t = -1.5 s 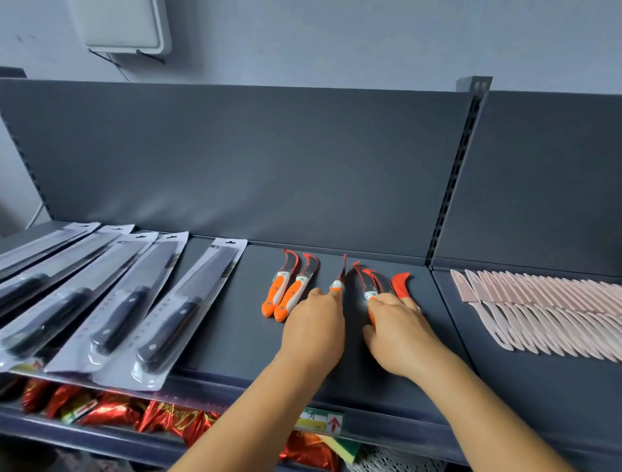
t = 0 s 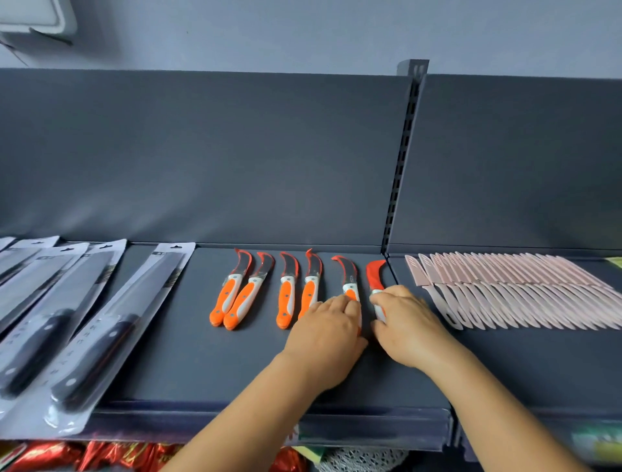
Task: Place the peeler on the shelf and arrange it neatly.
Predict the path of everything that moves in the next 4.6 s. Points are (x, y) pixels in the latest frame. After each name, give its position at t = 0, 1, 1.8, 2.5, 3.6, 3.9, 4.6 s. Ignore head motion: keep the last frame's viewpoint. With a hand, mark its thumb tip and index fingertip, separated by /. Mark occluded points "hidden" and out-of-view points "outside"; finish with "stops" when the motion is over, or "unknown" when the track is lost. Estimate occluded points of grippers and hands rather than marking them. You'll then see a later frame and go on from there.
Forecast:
orange and white curved peeler: (233, 283) (233, 283) (233, 280) (241, 277) (249, 276) stops
orange and white curved peeler: (351, 290) (339, 280) stops
orange and white curved peeler: (378, 293) (362, 282) stops
packaged black-handled kitchen knife: (4, 242) (4, 242) (4, 242) (4, 242) (4, 242) (4, 242) outside
left hand: (368, 329)/(359, 296) (346, 311)/(346, 284) (244, 321)/(262, 282) (267, 317)/(267, 274) (248, 317)/(262, 281) (174, 297)/(181, 259) outside
right hand: (377, 316)/(371, 302) (363, 295)/(357, 278) (267, 315)/(274, 280) (272, 316)/(278, 277) (268, 312)/(275, 270) (186, 296)/(195, 253) outside

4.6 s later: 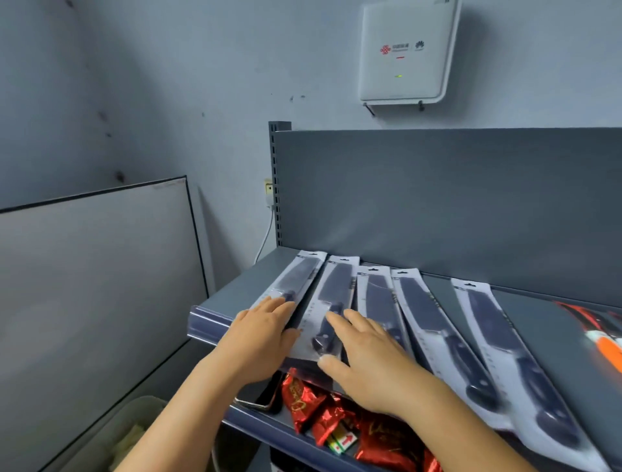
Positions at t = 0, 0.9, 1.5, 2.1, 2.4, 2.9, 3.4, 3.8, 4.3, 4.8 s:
packaged black-handled kitchen knife: (288, 289) (271, 286) stops
packaged black-handled kitchen knife: (330, 303) (314, 296) (314, 301) stops
packaged black-handled kitchen knife: (381, 309) (381, 309) (378, 319) (367, 312) (366, 312) stops
packaged black-handled kitchen knife: (442, 336) (442, 336) (422, 318) (436, 332) (433, 334) (427, 334) (423, 333) (422, 329) stops
packaged black-handled kitchen knife: (515, 355) (515, 355) (515, 355) (515, 355) (515, 355) (515, 355) (515, 355) (506, 351) (488, 350) (483, 346)
left hand: (300, 323)/(301, 295) (273, 314)/(279, 295) (414, 394)/(414, 330) (379, 368)/(394, 353) (367, 372)/(386, 350) (371, 367)/(387, 346) (392, 374)/(400, 325) (463, 411)/(469, 356) (453, 408)/(451, 355) (444, 406)/(444, 356)
right hand: (318, 348)/(327, 300) (283, 327)/(295, 311) (413, 343)/(411, 311) (447, 352)/(436, 335) (444, 350)/(430, 331) (426, 351)/(421, 343) (426, 330)/(428, 317) (510, 375)/(512, 345) (499, 368)/(497, 360) (491, 367)/(508, 381)

